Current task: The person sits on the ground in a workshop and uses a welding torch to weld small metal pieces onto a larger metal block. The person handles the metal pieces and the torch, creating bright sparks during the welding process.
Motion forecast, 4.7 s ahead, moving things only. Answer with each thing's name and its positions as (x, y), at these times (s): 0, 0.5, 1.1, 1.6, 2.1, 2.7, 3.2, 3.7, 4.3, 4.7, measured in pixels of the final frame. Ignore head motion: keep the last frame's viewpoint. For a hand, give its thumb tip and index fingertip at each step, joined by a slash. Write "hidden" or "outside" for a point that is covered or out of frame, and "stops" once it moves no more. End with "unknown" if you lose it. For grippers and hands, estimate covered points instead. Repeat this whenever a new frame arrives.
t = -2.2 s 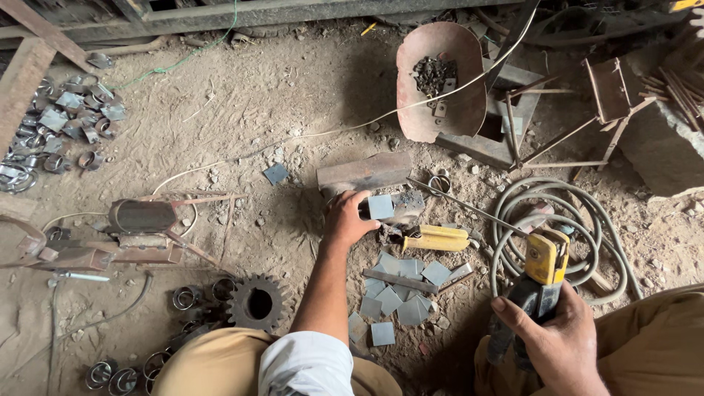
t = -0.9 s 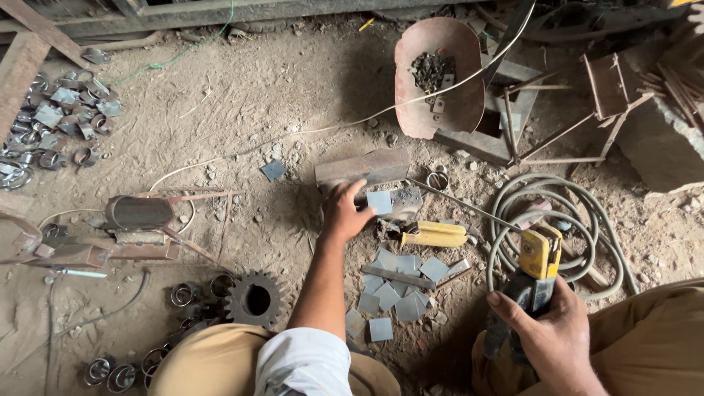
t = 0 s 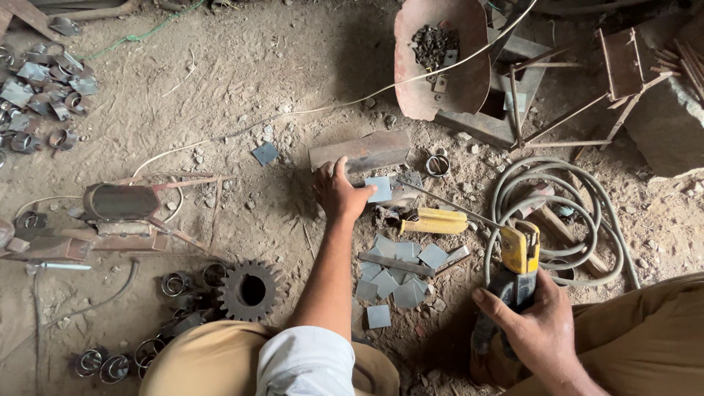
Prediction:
left hand: (377, 190)/(343, 157) (375, 194)/(339, 155) (376, 195)/(332, 156) (376, 195)/(332, 156) (377, 194)/(333, 156) (375, 195)/(333, 155) (372, 212)/(364, 172) (378, 211)/(370, 176) (379, 210)/(370, 176) (375, 210)/(365, 166)

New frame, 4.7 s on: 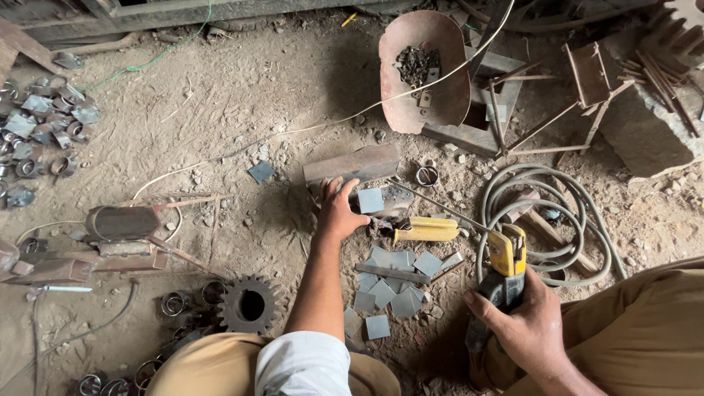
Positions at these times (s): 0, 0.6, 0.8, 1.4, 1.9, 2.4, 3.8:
yellow and black welding electrode holder: (504, 274) (497, 276) (493, 276) (490, 276) (492, 276) (486, 276) (483, 277)
left hand: (367, 223)/(355, 182) (369, 206)/(337, 171) (368, 205)/(331, 174) stops
right hand: (470, 297)/(488, 277) (466, 299)/(483, 285) (464, 301)/(480, 285) (460, 300)/(477, 282) (460, 298)/(479, 278) (457, 300)/(475, 278) (454, 301)/(472, 280)

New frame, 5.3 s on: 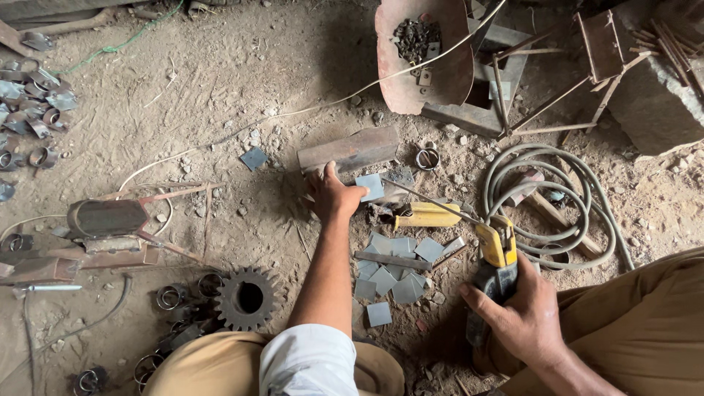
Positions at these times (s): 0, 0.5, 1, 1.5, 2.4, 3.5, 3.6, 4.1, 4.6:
yellow and black welding electrode holder: (498, 265) (507, 259) (499, 262) (500, 265) (499, 266) (500, 266) (500, 266) (516, 259) (499, 262)
right hand: (465, 290)/(484, 266) (472, 282)/(491, 265) (469, 284)/(487, 259) (472, 287)/(488, 258) (466, 289)/(486, 274) (466, 288)/(486, 275) (464, 287)/(489, 277) (483, 279)/(496, 257) (469, 285)/(489, 270)

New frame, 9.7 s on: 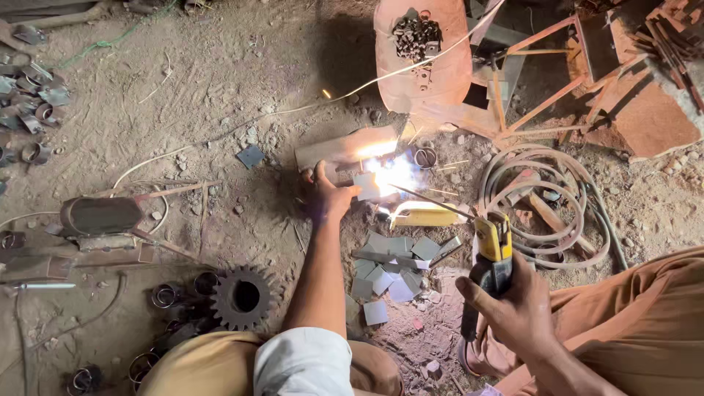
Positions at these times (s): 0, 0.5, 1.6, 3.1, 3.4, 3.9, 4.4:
yellow and black welding electrode holder: (494, 261) (505, 256) (469, 248) (461, 248) (463, 249) (473, 248) (466, 248)
left hand: (356, 189)/(322, 161) (358, 191)/(319, 165) (354, 194)/(342, 197) (352, 193)/(341, 198) (348, 193)/(333, 198) (350, 193)/(340, 194) (354, 200)/(339, 206)
right hand: (460, 281)/(482, 273) (475, 276)/(489, 257) (436, 273)/(455, 246) (430, 274)/(451, 257) (432, 274)/(454, 258) (441, 270)/(460, 253) (434, 274)/(456, 254)

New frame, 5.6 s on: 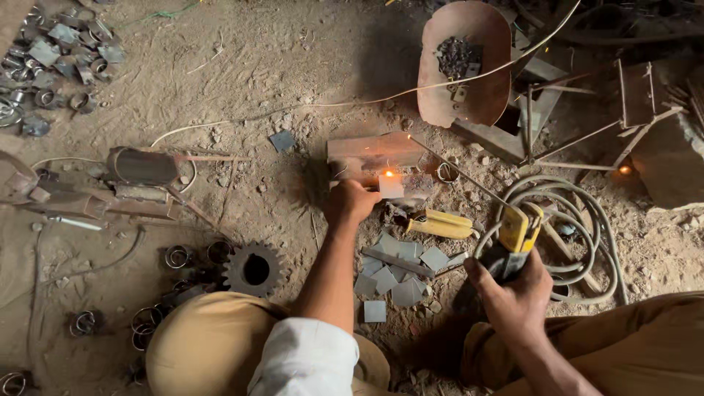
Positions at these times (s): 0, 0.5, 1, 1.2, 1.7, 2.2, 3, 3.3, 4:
yellow and black welding electrode holder: (512, 251) (502, 264) (477, 278) (475, 273) (477, 272) (467, 267) (476, 270) (472, 265) (468, 262)
small square metal plate: (391, 186) (371, 181) stops
left hand: (382, 196)/(364, 197) (452, 367)/(458, 310) (480, 337)/(493, 325) (491, 326)/(494, 326) (487, 322)/(488, 319) (485, 313)/(492, 304) (484, 316)/(476, 307) (487, 315)/(487, 311) (487, 312)/(485, 310)
right hand: (472, 264)/(492, 250) (463, 282)/(482, 268) (447, 298)/(475, 270) (447, 292)/(474, 270) (446, 289)/(473, 266) (442, 287)/(466, 265) (451, 280)/(472, 258) (447, 286)/(469, 259) (443, 285)/(468, 262)

